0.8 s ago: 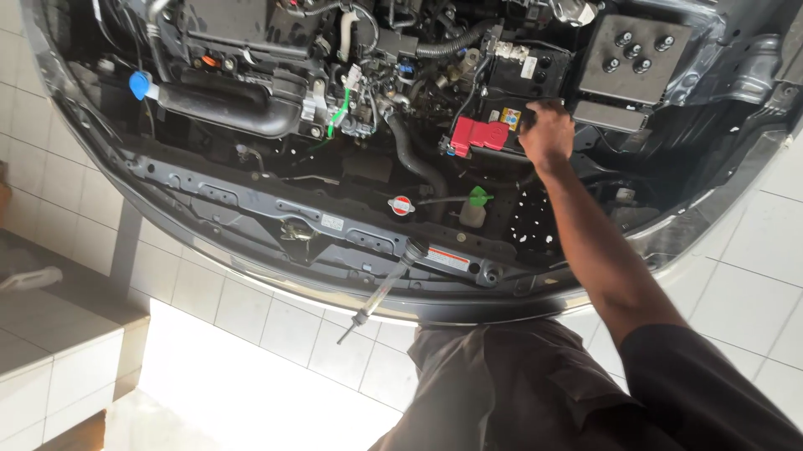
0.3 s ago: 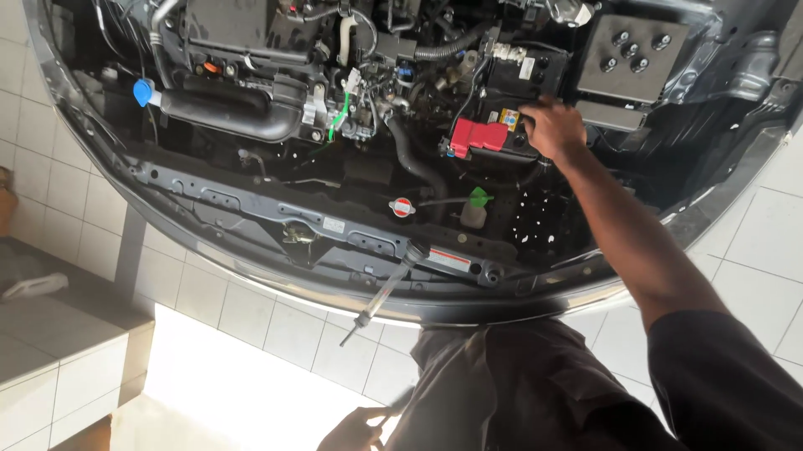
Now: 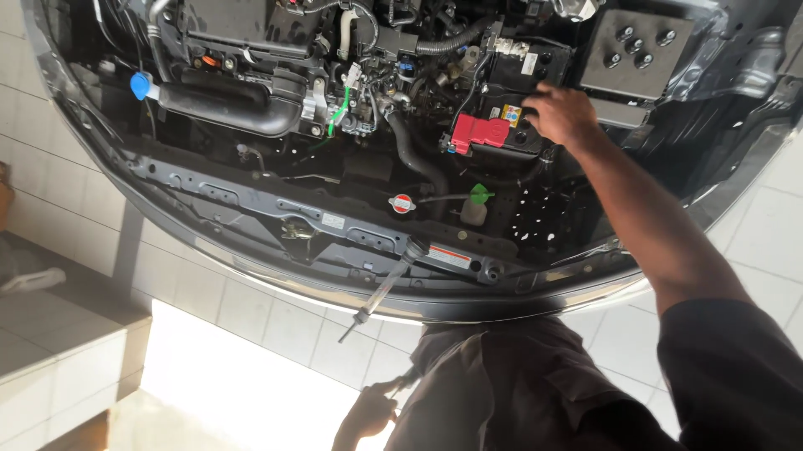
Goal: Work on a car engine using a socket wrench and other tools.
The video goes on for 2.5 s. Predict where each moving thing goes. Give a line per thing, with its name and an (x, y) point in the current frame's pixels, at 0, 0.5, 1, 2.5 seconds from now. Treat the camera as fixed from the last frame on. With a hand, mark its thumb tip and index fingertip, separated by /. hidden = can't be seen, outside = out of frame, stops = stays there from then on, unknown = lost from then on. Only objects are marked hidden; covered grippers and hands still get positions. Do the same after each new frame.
black battery cell cap: (532, 114) (533, 108) (660, 97) hidden
clear battery hydrometer with black bulb: (384, 288) (384, 288) (384, 288) (407, 269)
right hand: (528, 120)/(527, 98) (540, 126)/(528, 105) (639, 93)/(649, 80) (434, 264)/(420, 244)

